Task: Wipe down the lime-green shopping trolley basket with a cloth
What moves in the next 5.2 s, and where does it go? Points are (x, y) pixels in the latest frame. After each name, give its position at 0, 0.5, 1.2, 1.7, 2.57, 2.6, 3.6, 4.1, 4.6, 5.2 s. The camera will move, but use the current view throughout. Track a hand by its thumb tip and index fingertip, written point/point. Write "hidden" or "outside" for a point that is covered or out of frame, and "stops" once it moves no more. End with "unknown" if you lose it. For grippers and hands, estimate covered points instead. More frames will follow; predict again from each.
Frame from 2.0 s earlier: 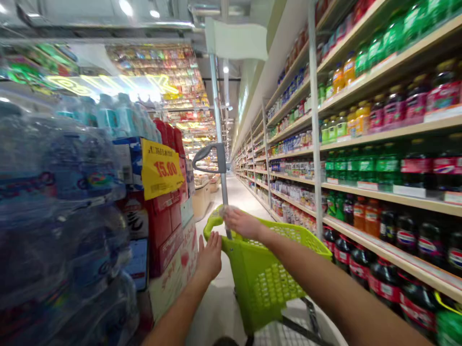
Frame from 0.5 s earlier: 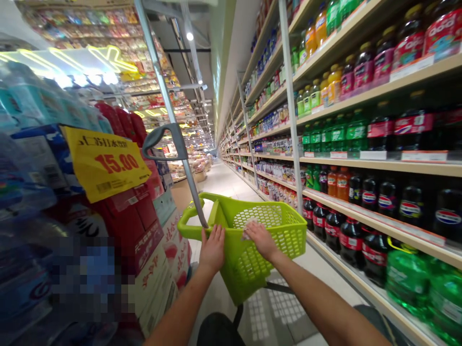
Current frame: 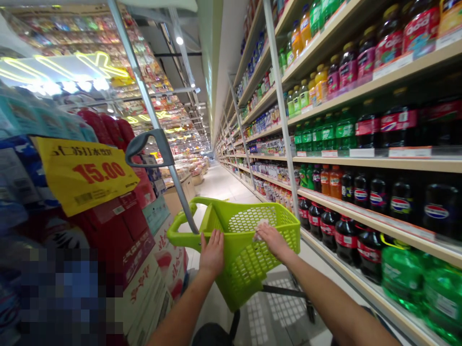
small whitish cloth: (261, 231) (261, 233) (252, 231) (223, 230) (236, 237) (237, 232) (266, 214) (272, 218) (256, 226) (261, 217)
left hand: (219, 251)/(224, 233) (223, 256)/(226, 235) (225, 252)/(225, 232) (191, 246)/(195, 232) (223, 239)/(223, 226) (224, 239)/(223, 225) (245, 233)/(243, 224) (238, 224)/(233, 214) (233, 227)/(224, 218) (269, 224)/(267, 212)
right hand: (265, 236)/(256, 232) (269, 234)/(259, 232) (253, 235)/(245, 231) (229, 235)/(219, 228) (242, 237)/(236, 224) (243, 233)/(238, 220) (272, 220)/(260, 218) (277, 218)/(267, 218) (266, 230)/(254, 218) (262, 224)/(256, 205)

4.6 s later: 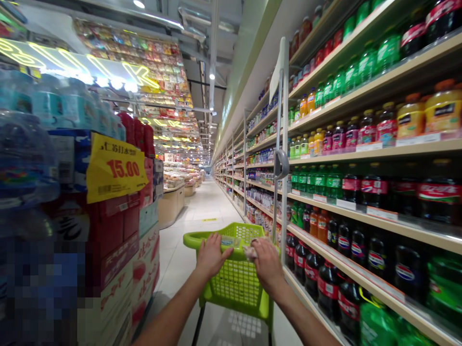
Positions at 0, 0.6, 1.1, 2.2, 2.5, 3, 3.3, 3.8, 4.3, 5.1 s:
small whitish cloth: (250, 252) (257, 244) (231, 240) (236, 243) (237, 239) (238, 237) (217, 232) (231, 237) (233, 238) (237, 240)
left hand: (230, 249)/(221, 238) (264, 251)/(263, 240) (221, 242)/(226, 236) (240, 248)/(242, 239) (244, 246)/(245, 246) (245, 250)/(246, 248) (222, 233)/(223, 228) (238, 238)/(238, 234) unknown
right hand: (259, 257)/(250, 244) (257, 250)/(255, 232) (252, 247)/(252, 231) (264, 246)/(257, 242) (272, 246)/(265, 240) (273, 251)/(266, 245) (271, 248)/(264, 244) (269, 251)/(261, 246) (272, 252)/(264, 244) (271, 252)/(268, 238)

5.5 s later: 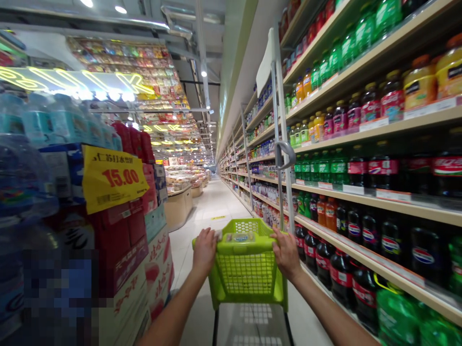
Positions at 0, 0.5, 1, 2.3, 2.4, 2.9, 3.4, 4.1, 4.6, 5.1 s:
small whitish cloth: (215, 235) (214, 236) (225, 236) (239, 246) (220, 240) (248, 238) (256, 238) (230, 235) (230, 235) (246, 230)
left hand: (221, 235)/(223, 232) (218, 237)/(220, 230) (225, 238)/(227, 230) (235, 252)/(240, 243) (220, 248)/(225, 238) (241, 245)/(246, 235) (256, 243)/(260, 235) (233, 238)/(239, 230) (229, 237)/(235, 229) (245, 243)/(243, 223)
right hand: (275, 243)/(272, 228) (271, 245)/(267, 230) (268, 248)/(264, 234) (273, 246)/(269, 231) (272, 246)/(269, 231) (273, 247)/(269, 232) (275, 246)/(270, 233) (275, 246)/(272, 231) (275, 246)/(272, 230) (250, 234)/(245, 219)

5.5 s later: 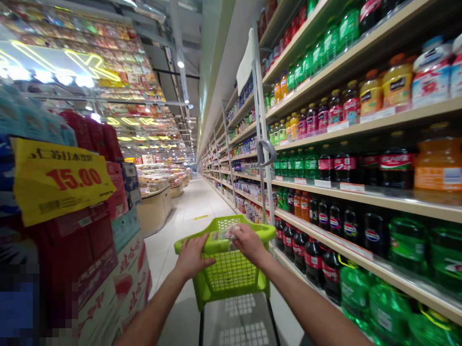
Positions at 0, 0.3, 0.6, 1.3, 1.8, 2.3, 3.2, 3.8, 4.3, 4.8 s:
small whitish cloth: (231, 235) (255, 233) (256, 229) (263, 226) (264, 226) (258, 227) (242, 228) (259, 225) (252, 226) (242, 233)
left hand: (212, 258)/(209, 234) (216, 258)/(211, 234) (214, 256)/(211, 234) (216, 254)/(212, 234) (217, 255)/(214, 234) (219, 255)/(216, 234) (209, 247)/(206, 235) unknown
right hand: (237, 238)/(233, 232) (259, 232)/(254, 227) (259, 232)/(253, 225) (262, 226)/(258, 225) (258, 224)/(257, 226) (253, 229)/(250, 226) (240, 230)/(237, 229) (261, 224)/(258, 221) (252, 228)/(247, 227) (243, 233)/(239, 232)

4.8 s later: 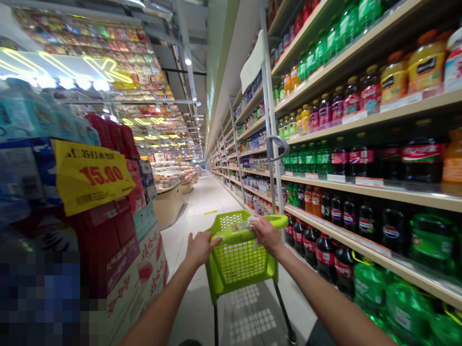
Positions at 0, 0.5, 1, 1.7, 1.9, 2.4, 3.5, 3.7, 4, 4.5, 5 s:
small whitish cloth: (253, 226) (260, 222) (256, 221) (256, 230) (269, 223) (264, 230) (259, 237) (277, 225) (261, 242) (277, 257) (285, 260)
left hand: (221, 235)/(216, 240) (233, 235)/(226, 242) (232, 243)/(226, 243) (243, 252)/(238, 238) (261, 250)/(250, 237) (252, 265)/(246, 240) (250, 270)/(245, 244) (247, 272)/(243, 246) (248, 273)/(244, 247) stops
right hand: (254, 226)/(250, 225) (258, 221)/(253, 218) (255, 220)/(251, 220) (258, 234)/(252, 231) (272, 224)/(266, 223) (265, 232)/(262, 231) (262, 245)/(255, 241) (275, 233)/(269, 228) (267, 245)/(260, 240) (285, 259)/(275, 252) (294, 261)/(283, 253)

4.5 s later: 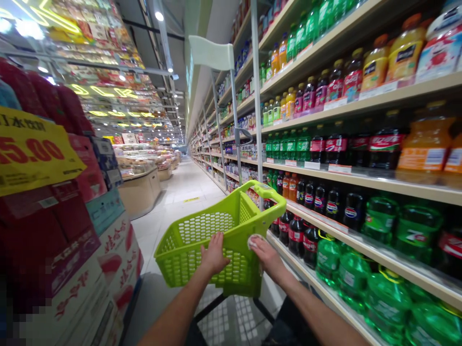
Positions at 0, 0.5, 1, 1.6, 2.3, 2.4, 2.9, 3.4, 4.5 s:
small whitish cloth: (253, 241) (261, 244) (261, 244) (270, 206) (235, 229) (231, 230) (219, 236) (259, 217) (186, 274)
left hand: (226, 261)/(222, 233) (226, 260)/(223, 233) (225, 256)/(221, 232) (214, 263)/(211, 238) (206, 270)/(203, 243) (202, 270)/(198, 245) (190, 279)/(188, 250) (190, 282)/(188, 250) (152, 282)/(158, 252)
right hand: (261, 243)/(251, 236) (269, 243)/(259, 237) (265, 243)/(258, 238) (271, 222)/(263, 216) (236, 235)/(230, 231) (235, 234)/(228, 231) (221, 240)/(215, 238) (260, 234)/(250, 225) (185, 282)/(178, 280)

